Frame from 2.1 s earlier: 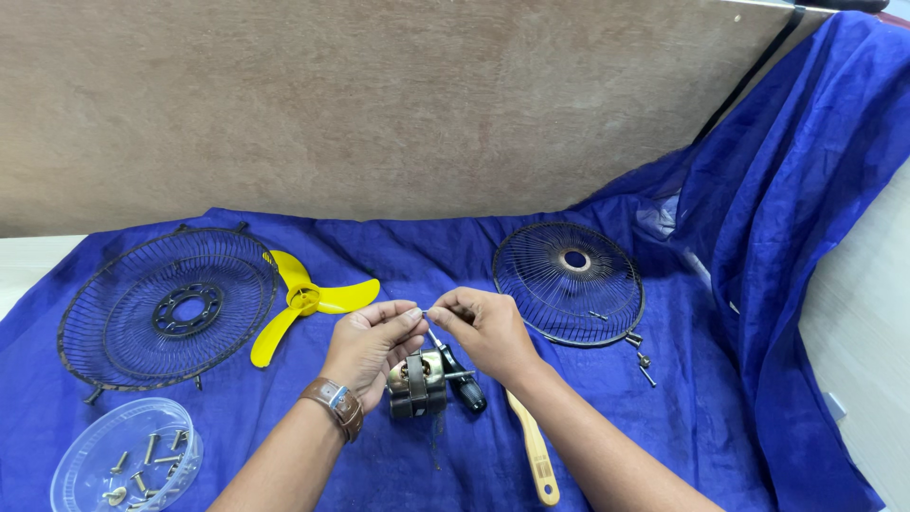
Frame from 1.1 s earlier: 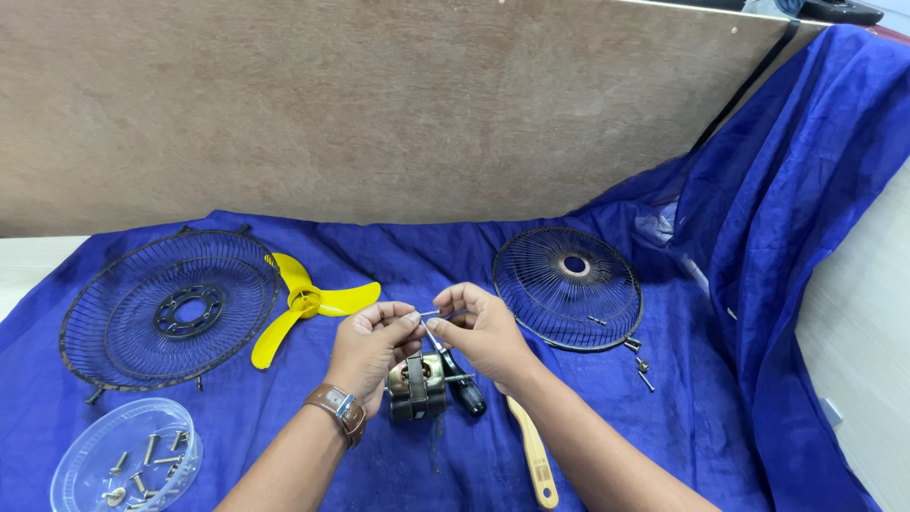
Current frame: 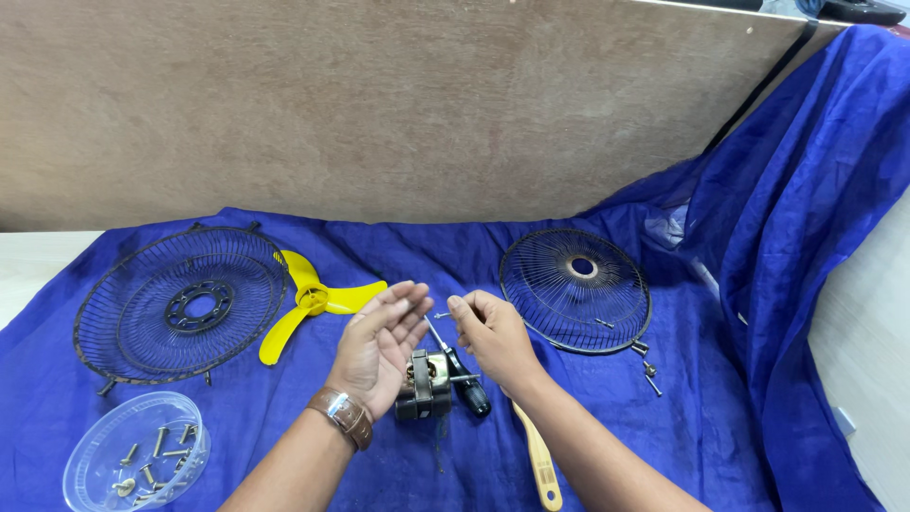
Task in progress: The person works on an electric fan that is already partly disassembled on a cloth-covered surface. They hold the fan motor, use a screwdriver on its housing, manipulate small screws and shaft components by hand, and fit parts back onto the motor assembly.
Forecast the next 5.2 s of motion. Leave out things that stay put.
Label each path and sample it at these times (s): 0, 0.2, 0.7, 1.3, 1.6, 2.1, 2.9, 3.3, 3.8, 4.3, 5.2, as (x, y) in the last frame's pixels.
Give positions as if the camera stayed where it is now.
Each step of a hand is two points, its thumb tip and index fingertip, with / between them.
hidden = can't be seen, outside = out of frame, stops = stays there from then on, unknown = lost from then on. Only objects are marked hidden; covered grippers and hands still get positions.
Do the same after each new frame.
metal fan motor: (422, 387) (422, 387) (422, 387) (422, 387) (422, 387) (422, 386) (402, 355) (408, 357) (400, 358) (406, 354) (420, 351)
black-handled screwdriver: (458, 368) (458, 368) (458, 368) (458, 368) (458, 368) (458, 368) (458, 368) (458, 368) (450, 356) (476, 355) (493, 369)
thin silver screw: (442, 314) (435, 318) (409, 361) (481, 337) (507, 328) (480, 329) stops
left hand: (400, 305)/(410, 292) (405, 311)/(422, 321) (378, 284)/(406, 286) (412, 333)/(404, 338) (404, 345)/(391, 353) (406, 379)/(388, 364) (399, 379)/(373, 333) (410, 382)/(398, 341) (384, 364)/(377, 332) (387, 348)/(386, 326) (431, 372)/(413, 321)
right hand: (452, 300)/(452, 321) (446, 315)/(444, 318) (416, 372)/(417, 362) (475, 345)/(471, 339) (509, 340)/(514, 330) (437, 373)/(446, 363) (424, 382)/(433, 336) (431, 359)/(433, 341) (451, 387)/(461, 355) (479, 359)/(469, 354) (496, 391)/(493, 366)

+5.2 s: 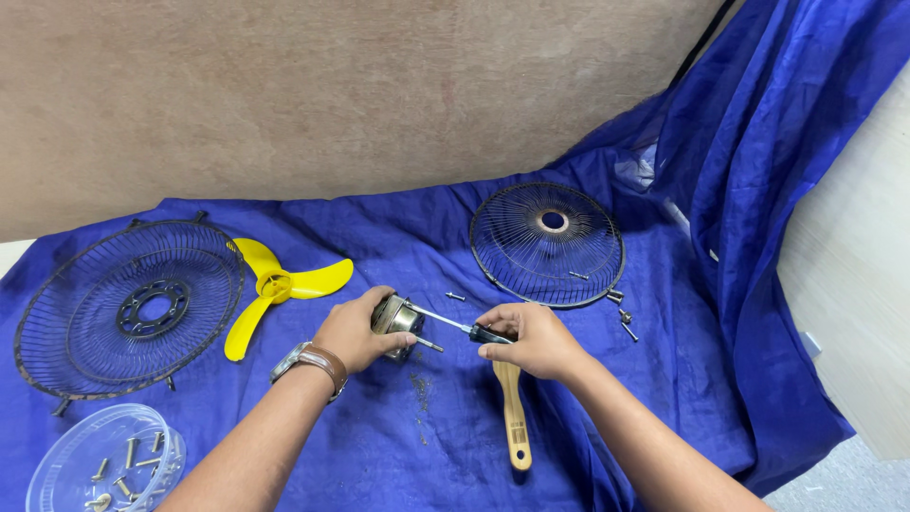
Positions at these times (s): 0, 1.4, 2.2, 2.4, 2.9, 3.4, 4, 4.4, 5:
wooden-handled brush: (509, 390) (509, 390) (511, 392) (518, 409) stops
right hand: (481, 353)/(475, 328) (479, 339)/(475, 353) (472, 338)/(492, 330) (477, 335)/(498, 330) (475, 341)/(486, 325) (474, 336)/(487, 329) (474, 338)/(483, 326) (478, 339)/(486, 328) (481, 340)/(484, 311)

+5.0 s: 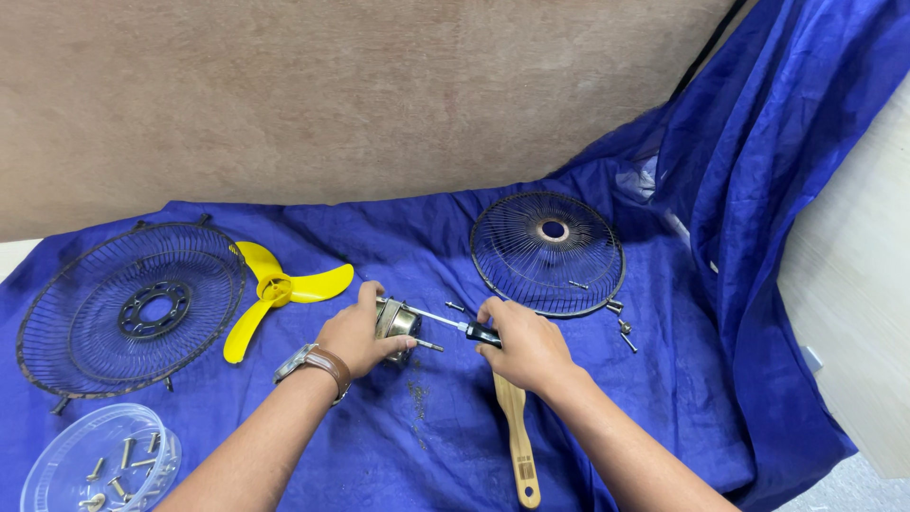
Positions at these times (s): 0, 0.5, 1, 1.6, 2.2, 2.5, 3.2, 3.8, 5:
metal fan motor: (397, 329) (398, 330) (399, 328) (396, 337) (394, 336) (394, 334) (407, 349) (412, 351) (431, 356)
black-handled screwdriver: (469, 330) (470, 329) (475, 318) (434, 314) (394, 317) stops
left hand: (413, 344)/(378, 290) (414, 344)/(380, 287) (415, 345)/(380, 279) (414, 352)/(377, 315) (405, 357)/(376, 318) (397, 353)/(378, 317) (422, 368)/(389, 336) (421, 374)/(391, 332) (435, 381)/(412, 324)
right hand: (480, 348)/(484, 319) (482, 347)/(479, 317) (500, 327)/(483, 308) (439, 314)/(438, 301) (398, 330)/(400, 312) (400, 337)/(402, 310) (414, 348)/(413, 326) (415, 351)/(416, 328) (433, 357)/(440, 333)

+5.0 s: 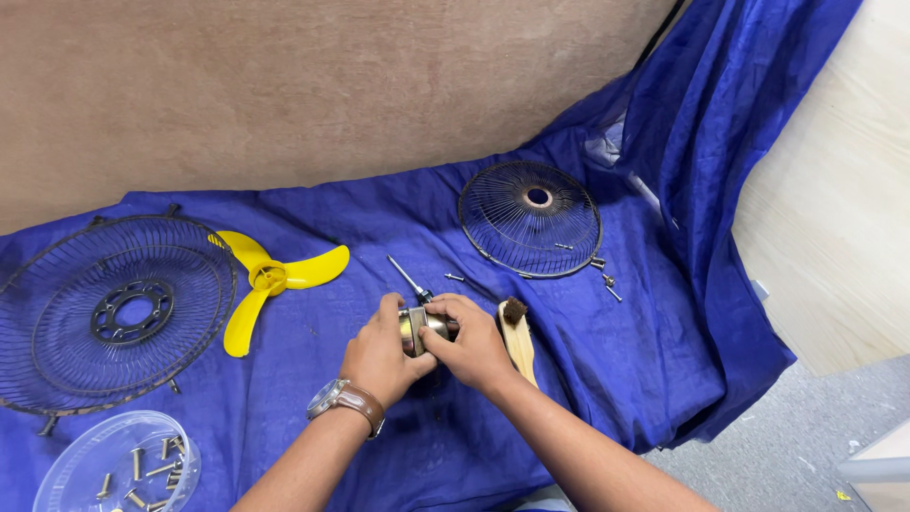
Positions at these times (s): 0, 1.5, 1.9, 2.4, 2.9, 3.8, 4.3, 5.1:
left hand: (427, 355)/(398, 302) (428, 351)/(401, 301) (428, 353)/(401, 306) (426, 352)/(400, 302) (425, 349)/(404, 305) (398, 310)/(392, 304) stops
right hand: (425, 332)/(427, 308) (422, 329)/(426, 305) (422, 328)/(426, 305) (423, 327)/(427, 305) (422, 328)/(427, 303) (426, 308)/(424, 304) stops

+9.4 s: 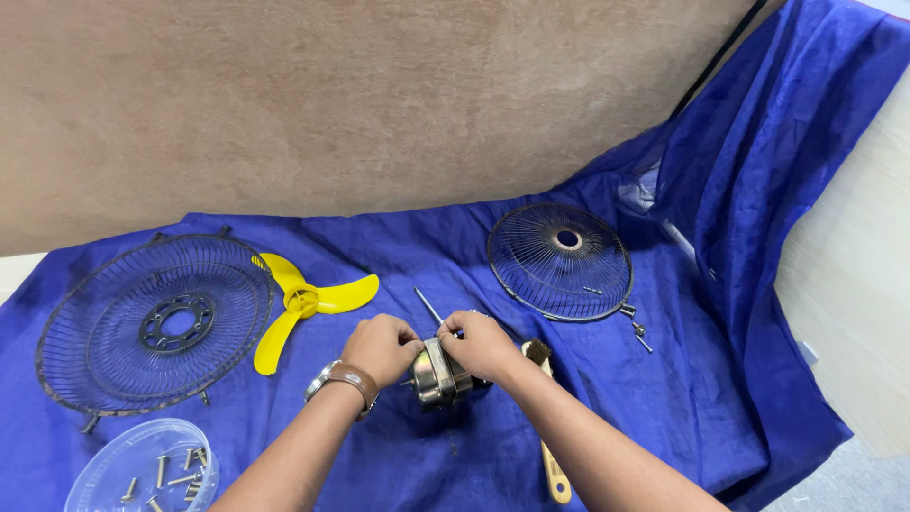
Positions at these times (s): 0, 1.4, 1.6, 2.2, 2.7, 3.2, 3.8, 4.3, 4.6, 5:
thin silver screw: hidden (449, 317) (452, 315) (444, 319) (441, 324) (416, 318) (389, 325) (408, 330) (404, 331) hidden
left hand: (419, 344)/(415, 342) (432, 325)/(438, 320) (436, 316)/(442, 313) (431, 317)/(438, 318) (430, 326)/(437, 322) (404, 319)/(411, 313) (378, 324)/(384, 326) (400, 334)/(405, 324) (397, 326)/(400, 310) (379, 271)/(404, 275)
right hand: (441, 336)/(443, 336) (464, 312)/(452, 308) (465, 310)/(454, 307) (454, 325)/(448, 316) (452, 328)/(447, 321) (427, 321)/(420, 313) (398, 325)/(391, 319) (417, 337)/(413, 332) (408, 335)/(407, 333) (387, 354)/(385, 350)

